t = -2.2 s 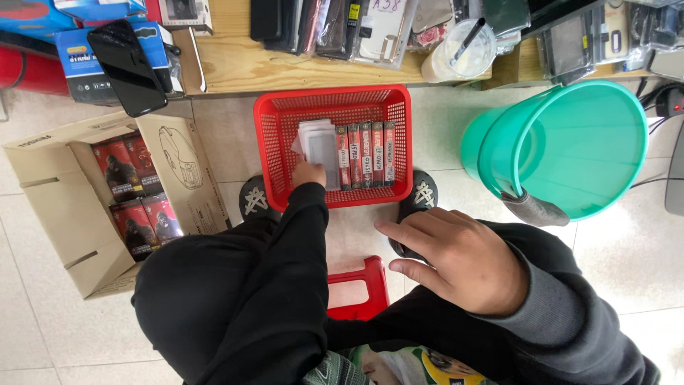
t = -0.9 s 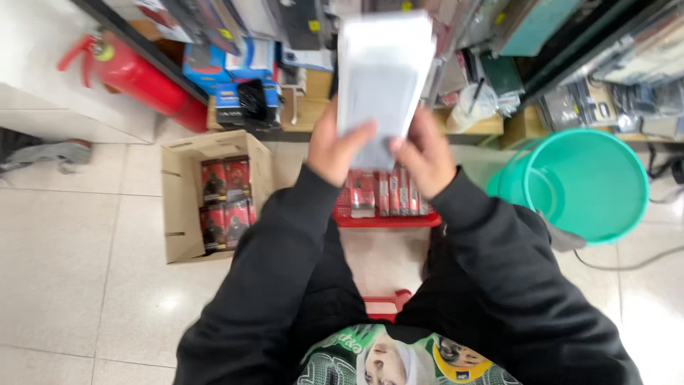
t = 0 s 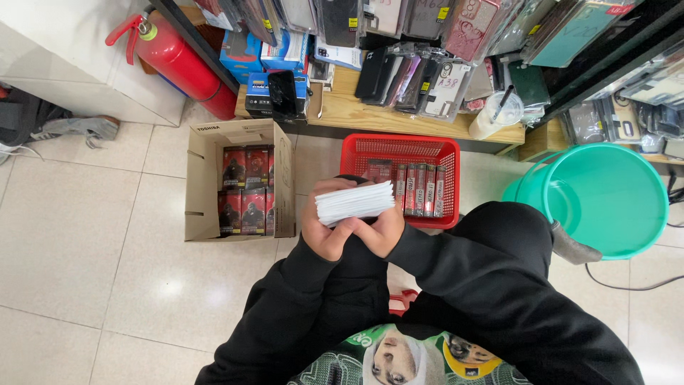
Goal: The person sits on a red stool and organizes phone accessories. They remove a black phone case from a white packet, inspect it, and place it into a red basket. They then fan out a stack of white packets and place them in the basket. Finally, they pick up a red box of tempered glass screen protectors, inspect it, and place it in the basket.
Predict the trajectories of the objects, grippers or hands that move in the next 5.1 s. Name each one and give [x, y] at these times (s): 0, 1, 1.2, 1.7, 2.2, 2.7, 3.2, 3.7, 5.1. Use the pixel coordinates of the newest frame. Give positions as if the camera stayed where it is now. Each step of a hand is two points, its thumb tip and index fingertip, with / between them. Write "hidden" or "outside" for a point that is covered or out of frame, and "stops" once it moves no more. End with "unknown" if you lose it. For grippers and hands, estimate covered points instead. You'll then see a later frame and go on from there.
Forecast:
stack of white packets: [355, 202] [413, 139] [407, 145] [401, 149] [404, 147] [406, 146] [407, 144] [409, 140] [412, 134]
left hand: [359, 216]/[347, 189] [425, 135]/[432, 113] [404, 144]/[404, 112] [394, 162]/[387, 123] [396, 155]/[391, 120] [391, 145]/[380, 114] [384, 146]/[375, 111] [386, 130]/[377, 103] [384, 125]/[368, 100]
right hand: [347, 219]/[353, 198] [406, 173]/[408, 180] [407, 172]/[405, 184] [405, 173]/[393, 194] [412, 171]/[398, 191] [414, 167]/[399, 186] [416, 167]/[402, 186] [425, 159]/[407, 177] [435, 158]/[413, 170]

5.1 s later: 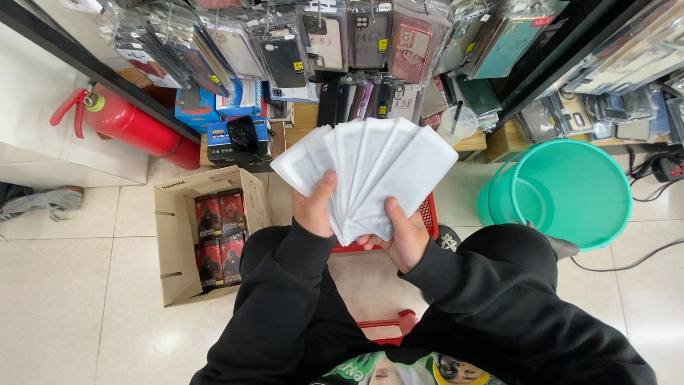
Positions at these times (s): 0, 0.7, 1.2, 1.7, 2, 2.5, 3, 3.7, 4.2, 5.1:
stack of white packets: [366, 174] [370, 164] [373, 158] [381, 149] [380, 145] [391, 137] [404, 130] [361, 175] [361, 179] [329, 246]
left hand: [336, 172]/[318, 147] [334, 164]/[319, 147] [329, 158]/[323, 143] [320, 162]/[320, 143] [326, 153]/[319, 135] [335, 155]/[319, 138] [327, 169]/[324, 141] [327, 178]/[343, 151] [370, 193]/[352, 164] [328, 264]/[318, 237]
right hand: [392, 194]/[374, 208] [402, 188]/[385, 199] [405, 183]/[385, 196] [421, 177]/[400, 185] [422, 173]/[403, 182] [438, 165]/[418, 175] [450, 160]/[429, 170] [378, 195]/[386, 167] [417, 165]/[373, 163] [338, 257]/[335, 218]

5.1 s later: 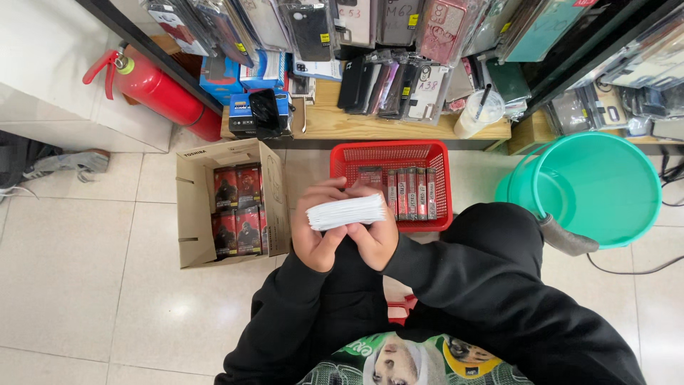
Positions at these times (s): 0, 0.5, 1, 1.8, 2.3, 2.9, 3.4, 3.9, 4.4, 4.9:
stack of white packets: [346, 212] [345, 202] [528, 140] [526, 112] [525, 127] [449, 160] [458, 150] [461, 150] [413, 197] [421, 193]
red tempered glass box: [370, 178] [370, 178] [370, 178] [378, 181] [396, 143] [399, 119] [390, 110] [389, 81] [399, 67] [404, 66]
left hand: [346, 227]/[337, 201] [350, 215]/[344, 195] [401, 85]/[396, 74] [376, 201]/[367, 195] [382, 147]/[383, 144] [388, 151]/[389, 116] [372, 146]/[382, 113] [369, 139]/[382, 117] [382, 140]/[392, 120] [382, 147]/[403, 135]
right hand: [355, 224]/[353, 188] [339, 234]/[352, 194] [507, 139]/[516, 128] [514, 110]/[531, 103] [518, 117]/[515, 111] [429, 166]/[448, 170] [446, 149]/[457, 149] [454, 144]/[454, 137] [406, 197]/[400, 190] [411, 182]/[408, 180]

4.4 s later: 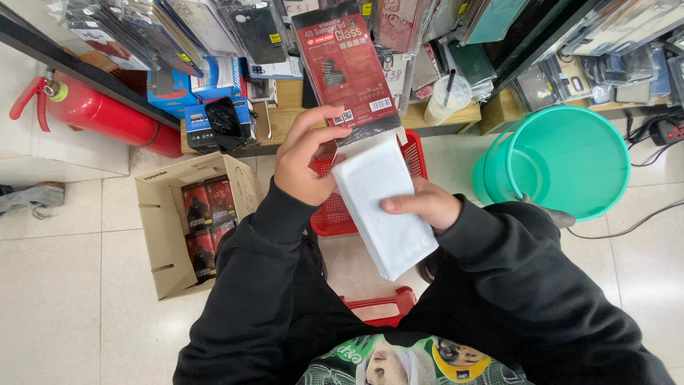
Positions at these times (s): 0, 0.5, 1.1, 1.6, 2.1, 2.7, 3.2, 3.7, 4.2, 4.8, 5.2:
stack of white packets: [385, 205] [393, 199] [393, 200] [383, 188] [398, 164] [406, 156] [403, 159] [407, 158] hidden hidden hidden
red tempered glass box: [345, 75] [352, 73] [373, 83] [342, 90] [331, 108] [338, 122] [342, 126] [327, 130] [333, 158] [339, 147] [339, 144]
left hand: [343, 151]/[350, 130] [345, 158]/[363, 145] [356, 165]/[302, 102] [345, 136]/[331, 117] [358, 149]/[340, 129] [374, 160]/[342, 131] [379, 168]/[349, 139] [364, 172]/[347, 138] [369, 183]/[350, 157] [383, 175]/[377, 170] [384, 172]/[375, 166]
right hand: [377, 207]/[371, 199] [380, 190]/[378, 186] [379, 191]/[381, 186] [384, 177]/[373, 171] [420, 137]/[422, 138] [417, 147]/[421, 133] [416, 139]/[408, 139] [407, 159]/[414, 143] [407, 172]/[423, 151] [419, 157]/[417, 150] [407, 168]/[406, 148]

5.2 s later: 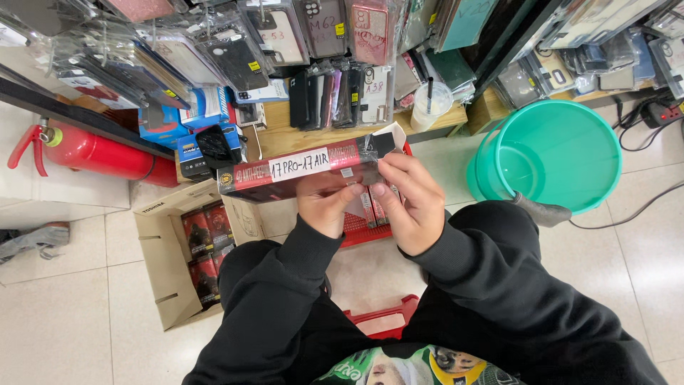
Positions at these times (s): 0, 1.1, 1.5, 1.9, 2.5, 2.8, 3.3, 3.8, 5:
red tempered glass box: [308, 169] [311, 150] [310, 149] [312, 149] [312, 154] [314, 154] [312, 155] [357, 150] [405, 148]
left hand: [364, 188]/[355, 183] [340, 171]/[336, 153] [345, 177]/[334, 158] [355, 177]/[332, 155] [359, 187]/[324, 152] [363, 188]/[330, 154] [359, 189]/[339, 158] [357, 185]/[336, 145] [326, 170]/[327, 173]
right hand: [380, 184]/[377, 165] [363, 199]/[387, 131] [371, 191]/[401, 123] [370, 188]/[405, 130] [381, 174]/[393, 145] [386, 174]/[391, 153] [379, 177]/[381, 153] [363, 198]/[389, 132] [373, 189]/[373, 154]

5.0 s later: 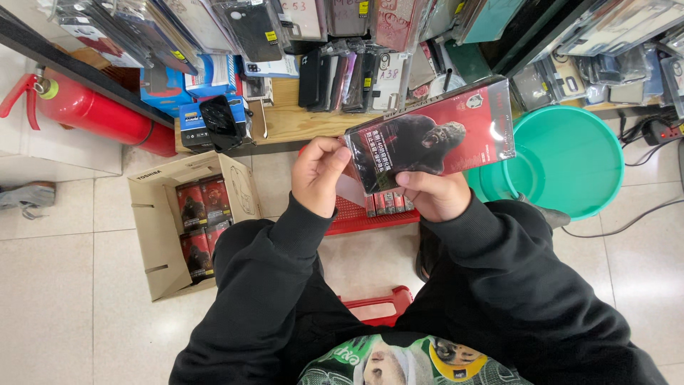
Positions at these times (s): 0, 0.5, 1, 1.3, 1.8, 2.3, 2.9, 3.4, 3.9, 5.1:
red tempered glass box: [430, 135] [427, 137] [427, 139] [427, 137] [422, 142] [411, 143] [408, 127] [378, 147] [360, 132] [381, 157]
grey cloth: [549, 216] [549, 216] [549, 216] [549, 216] [549, 216] [549, 216] [549, 216] [549, 216] [549, 216] [580, 222]
left hand: [345, 149]/[345, 154] [337, 149]/[338, 158] [334, 145]/[341, 156] [358, 164]/[357, 171] [372, 178]/[355, 135] [389, 218]/[373, 134] [370, 189]/[375, 151] [357, 166]/[360, 128] [362, 165]/[349, 120] [392, 185]/[372, 130]
right hand: [392, 174]/[396, 137] [400, 180]/[401, 137] [403, 180]/[400, 139] [416, 176]/[396, 143] [422, 170]/[391, 133] [416, 159]/[396, 141] [391, 180]/[386, 152] [375, 197]/[372, 169] [382, 170]/[381, 138] [572, 208]/[584, 210]

